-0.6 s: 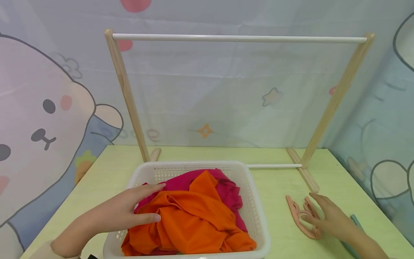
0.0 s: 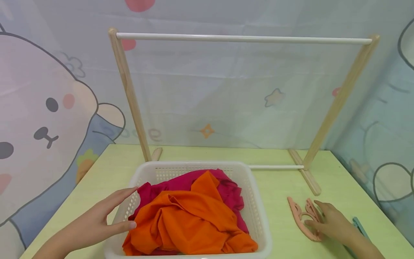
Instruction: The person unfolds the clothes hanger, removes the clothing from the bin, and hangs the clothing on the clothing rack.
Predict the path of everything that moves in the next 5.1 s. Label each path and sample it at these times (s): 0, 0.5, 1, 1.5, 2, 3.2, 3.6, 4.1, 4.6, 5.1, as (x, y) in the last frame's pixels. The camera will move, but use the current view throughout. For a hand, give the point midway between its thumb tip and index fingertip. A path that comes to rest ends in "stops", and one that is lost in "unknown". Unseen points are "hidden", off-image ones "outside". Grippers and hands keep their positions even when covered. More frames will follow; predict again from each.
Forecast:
pink folding clothes hanger: (308, 223) (308, 223) (308, 223) (309, 224) (308, 222) (295, 179) (285, 169) (264, 164) (242, 163) (225, 166)
left hand: (141, 199) (130, 204) (129, 209) (128, 209) (129, 209) (129, 195) (140, 179) (167, 169) (196, 164) (212, 161)
right hand: (302, 205) (304, 208) (305, 209) (307, 209) (307, 206) (293, 167) (284, 158) (264, 154) (245, 154) (231, 156)

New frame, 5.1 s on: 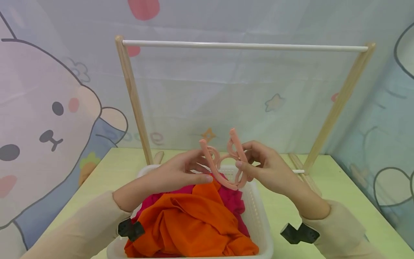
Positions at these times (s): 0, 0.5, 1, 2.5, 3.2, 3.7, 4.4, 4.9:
pink folding clothes hanger: (226, 168) (220, 172) (220, 177) (215, 189) (209, 179) (207, 175) stops
left hand: (213, 164) (210, 171) (209, 173) (200, 174) (191, 164) (188, 159) stops
right hand: (232, 158) (225, 162) (225, 167) (235, 157) (246, 158) (248, 161) (246, 165) (242, 168)

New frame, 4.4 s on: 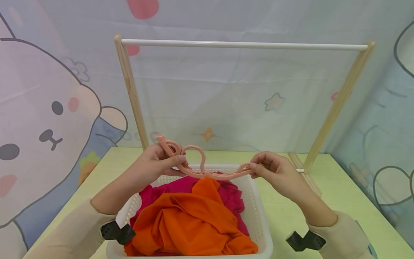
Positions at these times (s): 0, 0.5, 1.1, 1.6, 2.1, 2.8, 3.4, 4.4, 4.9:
left hand: (185, 158) (186, 160) (189, 162) (190, 163) (188, 163) (184, 162) (180, 158) (178, 156) (177, 155)
right hand: (246, 164) (241, 168) (234, 180) (235, 180) (238, 171) (252, 160) (261, 158) (263, 156) (267, 156)

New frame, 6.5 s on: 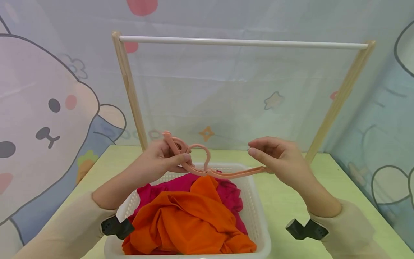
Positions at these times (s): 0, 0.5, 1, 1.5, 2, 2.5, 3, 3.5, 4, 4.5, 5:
pink folding clothes hanger: (207, 172) (214, 177) (216, 180) (216, 183) (218, 175) (222, 166) (225, 159) (227, 154) (227, 153) (230, 154) (237, 157)
left hand: (189, 157) (199, 160) (202, 162) (203, 165) (202, 159) (199, 153) (195, 152) (194, 152) (196, 151) (199, 154) (192, 151)
right hand: (245, 149) (225, 160) (215, 176) (215, 181) (217, 175) (222, 164) (225, 158) (226, 153) (227, 151) (228, 153) (235, 155)

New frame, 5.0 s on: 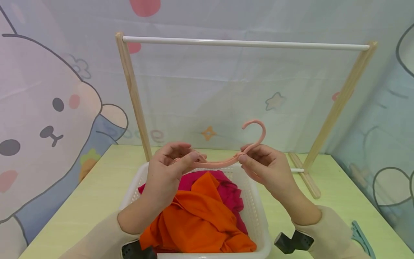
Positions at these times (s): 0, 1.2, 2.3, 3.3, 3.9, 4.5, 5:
pink folding clothes hanger: (238, 157) (235, 173) (237, 173) (249, 166) (253, 162) (254, 157) (254, 158)
left hand: (194, 150) (207, 178) (205, 172) (187, 154) (183, 150) (179, 143) (181, 145)
right hand: (236, 154) (234, 170) (235, 171) (244, 164) (248, 159) (250, 156) (251, 156)

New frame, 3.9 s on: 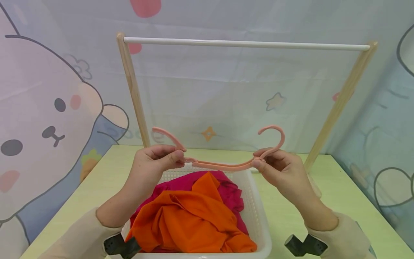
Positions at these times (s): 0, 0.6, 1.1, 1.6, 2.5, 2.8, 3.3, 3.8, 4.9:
pink folding clothes hanger: (253, 162) (254, 158) (255, 158) (258, 159) (262, 164) (264, 166) (266, 168) (272, 167) (268, 170)
orange shirt: (190, 221) (190, 221) (190, 221) (190, 221) (190, 221) (191, 220) (188, 217) (184, 208) (188, 207)
left hand: (183, 150) (180, 143) (182, 145) (177, 159) (171, 197) (170, 196) (172, 180) (171, 157) (183, 158)
right hand: (249, 159) (251, 156) (251, 156) (256, 160) (260, 164) (261, 164) (264, 168) (269, 164) (266, 169)

